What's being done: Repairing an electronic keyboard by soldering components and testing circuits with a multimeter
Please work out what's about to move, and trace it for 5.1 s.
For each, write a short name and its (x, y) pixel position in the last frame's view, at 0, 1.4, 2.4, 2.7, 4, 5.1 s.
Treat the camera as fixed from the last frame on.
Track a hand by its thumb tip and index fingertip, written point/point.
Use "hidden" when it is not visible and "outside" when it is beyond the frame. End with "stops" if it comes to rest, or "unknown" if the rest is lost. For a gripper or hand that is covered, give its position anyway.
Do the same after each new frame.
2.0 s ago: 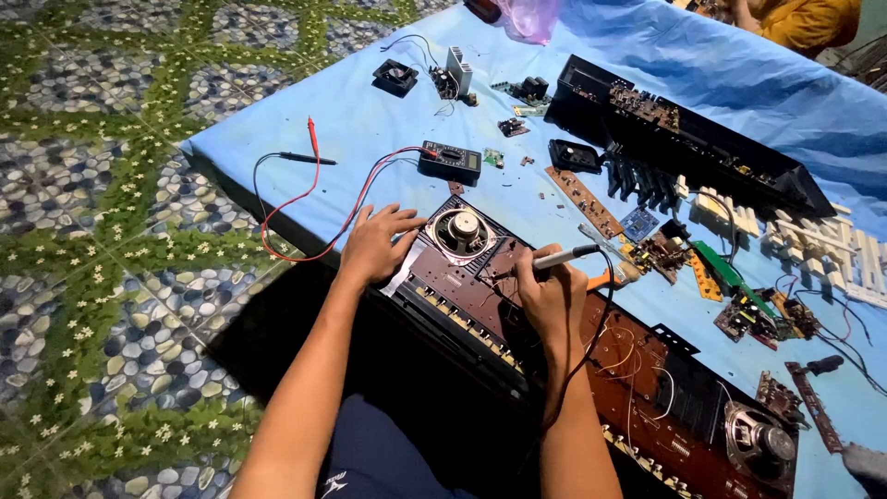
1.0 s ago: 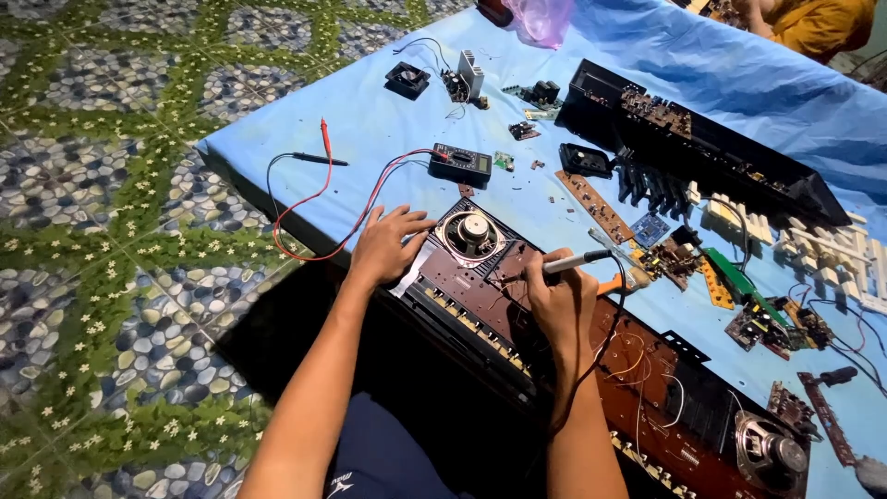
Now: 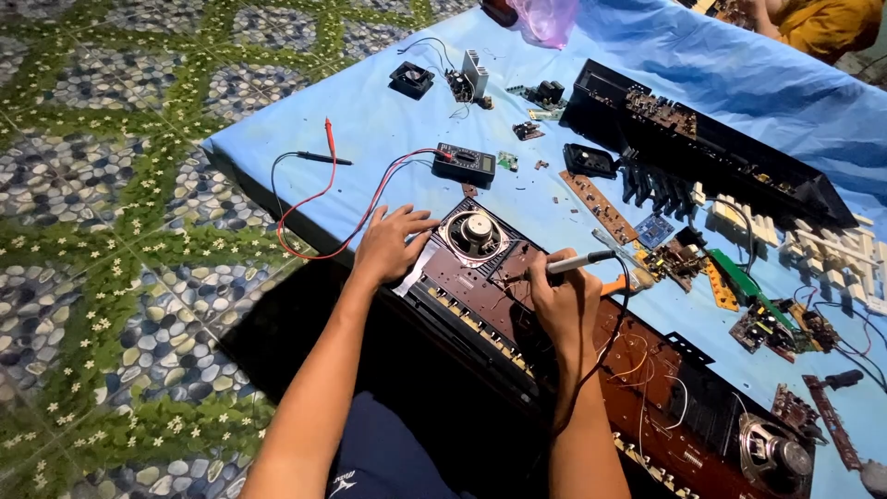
white and grey soldering iron: (567, 265) (566, 265) (565, 263) (566, 264) (549, 262) (548, 270)
right hand: (540, 253)/(543, 271) (539, 254)/(542, 272) (539, 254)/(541, 273) (540, 254)/(542, 274) (518, 248)/(526, 251) (513, 253)/(513, 258)

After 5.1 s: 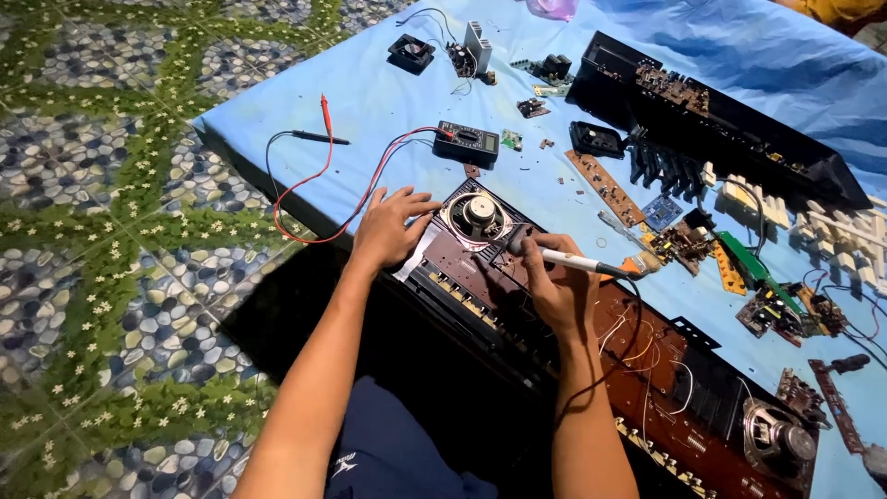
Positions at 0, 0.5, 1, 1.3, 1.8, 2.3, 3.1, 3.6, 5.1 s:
white and grey soldering iron: (554, 256) (543, 261) stops
right hand: (518, 238)/(518, 244) (512, 247)/(511, 253) stops

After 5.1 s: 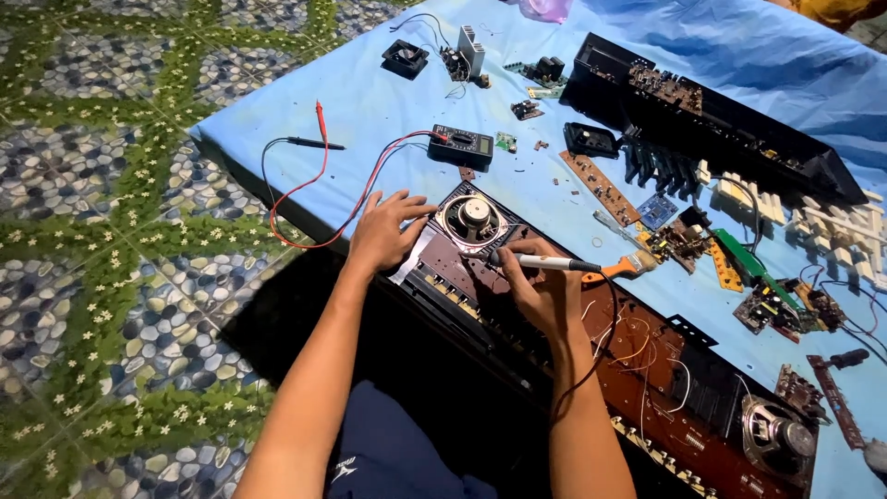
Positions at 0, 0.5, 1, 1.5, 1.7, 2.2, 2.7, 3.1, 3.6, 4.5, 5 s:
white and grey soldering iron: (534, 261) (534, 262) (535, 261) (534, 261) (534, 261) (533, 260) (534, 261) (558, 252) (549, 247) stops
right hand: (500, 249)/(501, 251) (499, 249)/(501, 252) (500, 251)/(501, 253) (501, 251)/(502, 253) (500, 251)/(501, 253) (500, 251)/(501, 251) (501, 250)/(502, 251) (527, 231)/(524, 240) (521, 229)/(526, 235) stops

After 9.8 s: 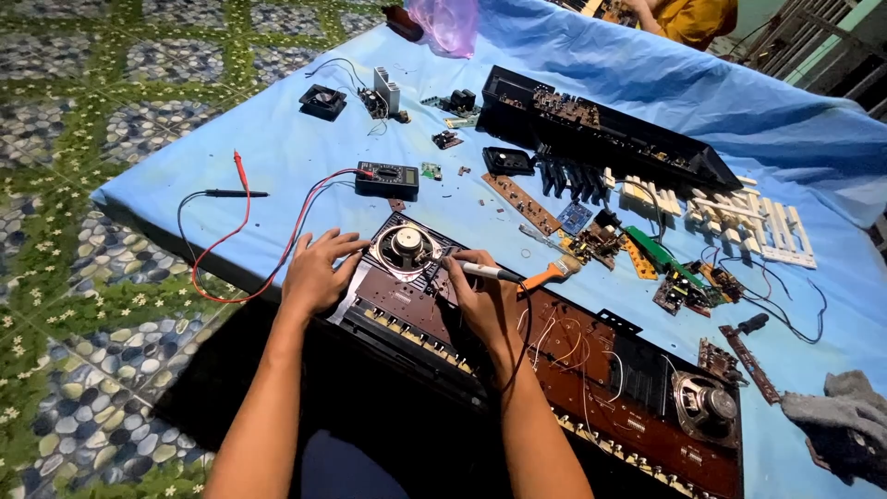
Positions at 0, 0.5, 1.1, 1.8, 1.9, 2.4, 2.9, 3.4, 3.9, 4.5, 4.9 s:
white and grey soldering iron: (471, 268) (472, 267) (472, 265) (523, 260) (522, 257) (510, 255) (504, 255) stops
right hand: (444, 259)/(449, 260) (445, 258)/(449, 260) (440, 257)/(447, 256) (499, 238)/(497, 252) (501, 238)/(500, 253) (485, 238)/(493, 252) (479, 240)/(486, 250) stops

